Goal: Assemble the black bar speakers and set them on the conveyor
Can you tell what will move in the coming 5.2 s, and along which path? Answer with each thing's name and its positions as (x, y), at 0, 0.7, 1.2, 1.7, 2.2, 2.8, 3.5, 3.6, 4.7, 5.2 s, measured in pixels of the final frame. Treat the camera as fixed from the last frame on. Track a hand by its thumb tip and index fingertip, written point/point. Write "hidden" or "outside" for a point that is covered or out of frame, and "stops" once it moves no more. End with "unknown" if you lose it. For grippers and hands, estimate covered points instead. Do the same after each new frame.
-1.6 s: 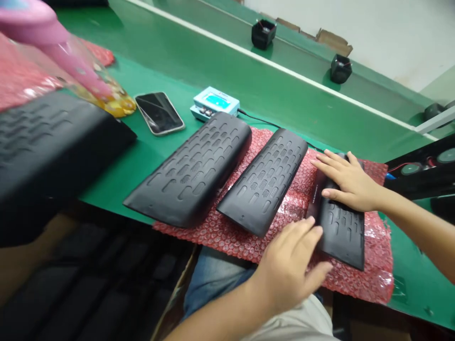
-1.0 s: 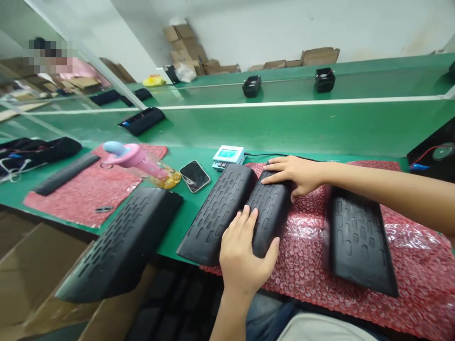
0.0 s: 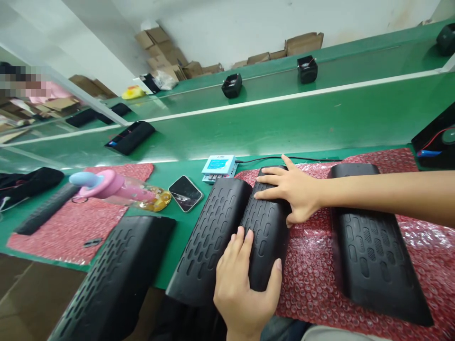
black bar speaker: (210, 241) (210, 241) (210, 241) (213, 232) (199, 239) (200, 236) (198, 237) (199, 237) (195, 237) (195, 236)
black bar speaker: (266, 227) (272, 231) (274, 230) (264, 231) (262, 233) (263, 233) (261, 236) (261, 236) (251, 232) (252, 233)
left hand: (270, 259)/(252, 234) (281, 264)/(266, 240) (278, 275)/(261, 242) (221, 230)/(203, 215) (209, 214)/(190, 216) (208, 226)/(191, 216) (200, 242)/(193, 217) (200, 242)/(193, 217) (197, 241)/(192, 216) (195, 239)/(190, 216)
right hand: (288, 225)/(253, 198) (297, 230)/(250, 225) (295, 238)/(247, 224) (286, 238)/(240, 224) (283, 241)/(241, 225) (283, 242)/(241, 226) (283, 242)/(240, 225) (282, 242)/(240, 225) (261, 242)/(241, 224) (262, 241)/(239, 224)

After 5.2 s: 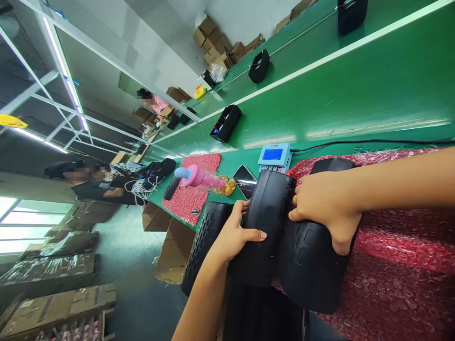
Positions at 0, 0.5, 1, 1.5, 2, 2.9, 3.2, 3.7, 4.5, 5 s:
black bar speaker: (262, 227) (262, 227) (263, 227) (263, 227) (262, 227) (261, 228) (262, 227) (267, 241) hidden outside
black bar speaker: (320, 237) (320, 236) (319, 236) (319, 236) (320, 234) (321, 239) (326, 242) (335, 253) hidden outside
left hand: (264, 233)/(255, 207) (264, 233)/(255, 207) (264, 234)/(255, 208) (265, 234)/(255, 207) (264, 232)/(255, 206) (265, 215)/(252, 209) (266, 216)/(252, 209) (277, 232)/(263, 191) (259, 189)/(215, 144) (346, 68)/(315, 41)
right hand: (339, 255)/(304, 223) (338, 257)/(303, 222) (338, 257)/(302, 221) (337, 256)/(304, 223) (347, 246)/(284, 223) (356, 239)/(288, 231) (355, 237)/(293, 236) (380, 251)/(315, 228) (405, 187)/(377, 154) outside

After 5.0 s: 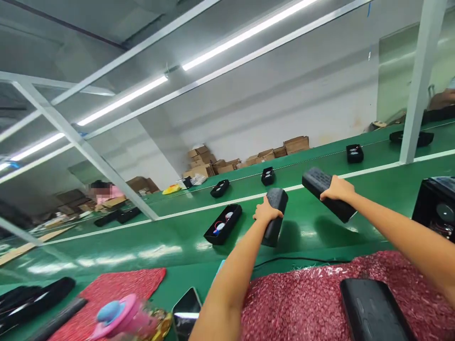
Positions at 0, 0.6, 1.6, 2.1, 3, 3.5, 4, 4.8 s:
black bar speaker: (274, 216) (363, 223) stops
black bar speaker: (328, 194) (352, 207) (370, 204) stops
black bar speaker: (375, 313) (375, 313) (375, 313) outside outside outside outside outside
open speaker housing with drivers and battery: (223, 224) (230, 221) outside outside outside outside outside outside
left hand: (280, 212)/(264, 198) (247, 212)/(242, 210) (261, 317)/(263, 321) outside (263, 331)/outside outside outside unknown
right hand: (321, 197)/(333, 182) (336, 205)/(348, 193) (330, 217)/(330, 204) (354, 307)/(340, 282) (368, 300)/(354, 281) (375, 306)/(362, 291) outside outside

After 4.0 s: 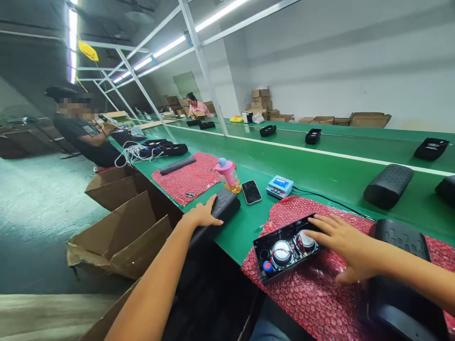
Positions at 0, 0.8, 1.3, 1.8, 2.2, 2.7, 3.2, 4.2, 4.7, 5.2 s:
black bar speaker: (405, 279) (405, 279) (405, 279) (389, 275) (393, 271) (391, 269) (384, 263) stops
black bar speaker: (215, 214) (166, 237) (311, 270) (306, 251) (310, 247) (310, 248) (308, 246) (306, 242) stops
open speaker housing with drivers and battery: (288, 248) (251, 234) (253, 229) stops
left hand: (224, 221)/(213, 194) (170, 229)/(167, 193) (314, 259)/(296, 223) (310, 236)/(302, 219) (318, 252)/(308, 226) (314, 253)/(309, 231) (310, 251)/(308, 233) (308, 250)/(310, 232) stops
right hand: (341, 278)/(306, 234) (274, 235)/(245, 220) (396, 237)/(388, 213) (385, 255)/(375, 249) (397, 257)/(400, 225) (366, 257)/(379, 229) (366, 256)/(377, 228) (381, 257)/(382, 237) (387, 215)/(407, 186) (393, 239)/(404, 215)

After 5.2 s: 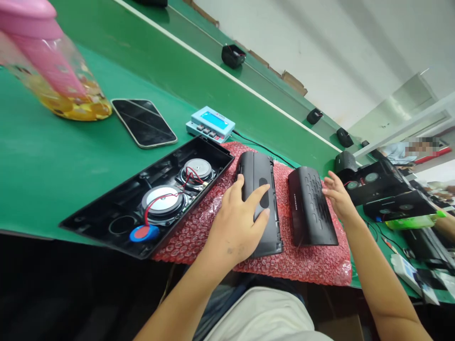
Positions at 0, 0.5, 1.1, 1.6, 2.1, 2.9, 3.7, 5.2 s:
black bar speaker: (311, 207) (302, 206) (294, 212) (294, 213) (296, 211) stops
black bar speaker: (259, 204) (260, 208) (255, 213) (259, 212) stops
left hand: (263, 209)/(265, 186) (258, 208)/(235, 172) (247, 200)/(237, 182) (247, 197)/(245, 181) (244, 198)/(249, 187) (239, 206)/(255, 195) (238, 206)/(254, 197) (247, 208)/(256, 205)
right hand: (322, 187)/(325, 171) (301, 204)/(302, 188) (306, 204)/(294, 191) (303, 202)/(290, 192) (305, 202)/(295, 194) (308, 206)/(295, 203) (311, 212)/(297, 205) (307, 208)/(299, 205)

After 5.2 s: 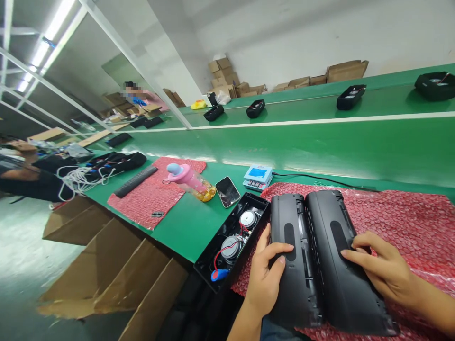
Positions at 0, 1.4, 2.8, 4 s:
black bar speaker: (344, 259) (338, 249) (338, 251) (343, 255)
black bar speaker: (294, 259) (292, 248) (292, 253) (294, 256)
left hand: (280, 255)/(290, 250) (283, 264)/(289, 264) stops
right hand: (362, 256)/(341, 254) (365, 266)/(341, 256) (364, 261)/(341, 257) (361, 251)/(336, 236)

